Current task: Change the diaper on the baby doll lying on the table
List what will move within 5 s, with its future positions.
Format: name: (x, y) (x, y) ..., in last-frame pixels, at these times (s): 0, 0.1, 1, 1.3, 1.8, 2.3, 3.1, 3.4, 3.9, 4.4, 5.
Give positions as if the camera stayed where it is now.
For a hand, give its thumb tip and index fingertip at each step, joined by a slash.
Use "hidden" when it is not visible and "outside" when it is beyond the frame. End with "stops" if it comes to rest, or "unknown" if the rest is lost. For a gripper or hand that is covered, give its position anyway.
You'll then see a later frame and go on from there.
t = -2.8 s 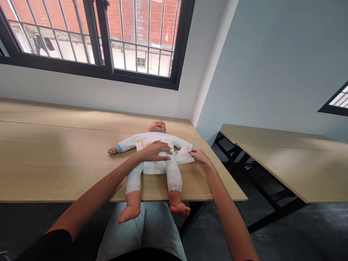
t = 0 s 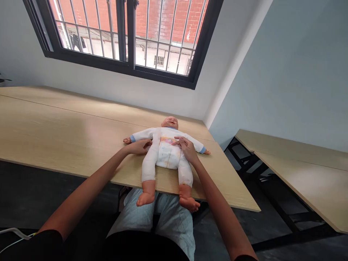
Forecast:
left hand: (153, 153)/(152, 148) (154, 152)/(153, 148) (154, 149)/(153, 146) (154, 146)/(152, 148) (151, 150)/(149, 149) (144, 131)/(144, 135) (165, 139)/(162, 142) (160, 138)/(157, 141) (156, 137)/(154, 139) (153, 133)/(150, 136) (156, 134)/(153, 138)
right hand: (179, 138)/(174, 141) (179, 138)/(174, 142) (180, 139)/(176, 143) (179, 140)/(176, 144) (179, 141)/(176, 145) (174, 142)/(172, 142) (158, 144)/(160, 126) (162, 139)/(161, 135) (161, 138)/(162, 132) (161, 138)/(163, 140) unknown

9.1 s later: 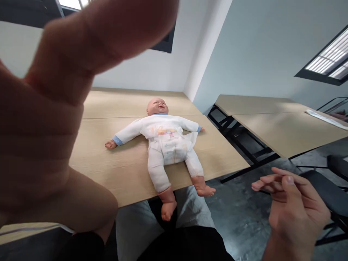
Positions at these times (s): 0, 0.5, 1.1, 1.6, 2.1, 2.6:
right hand: (281, 178)/(273, 174) (266, 160)/(256, 159) (208, 168)/(201, 166) (200, 157)/(194, 150) (187, 150)/(184, 150) (190, 148)/(187, 153)

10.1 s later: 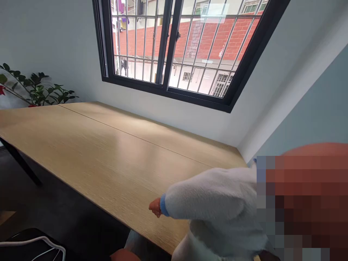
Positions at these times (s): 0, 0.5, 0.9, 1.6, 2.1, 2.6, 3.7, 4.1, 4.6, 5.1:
baby doll in white outfit: hidden (211, 199) (200, 189) (196, 185) (195, 180) stops

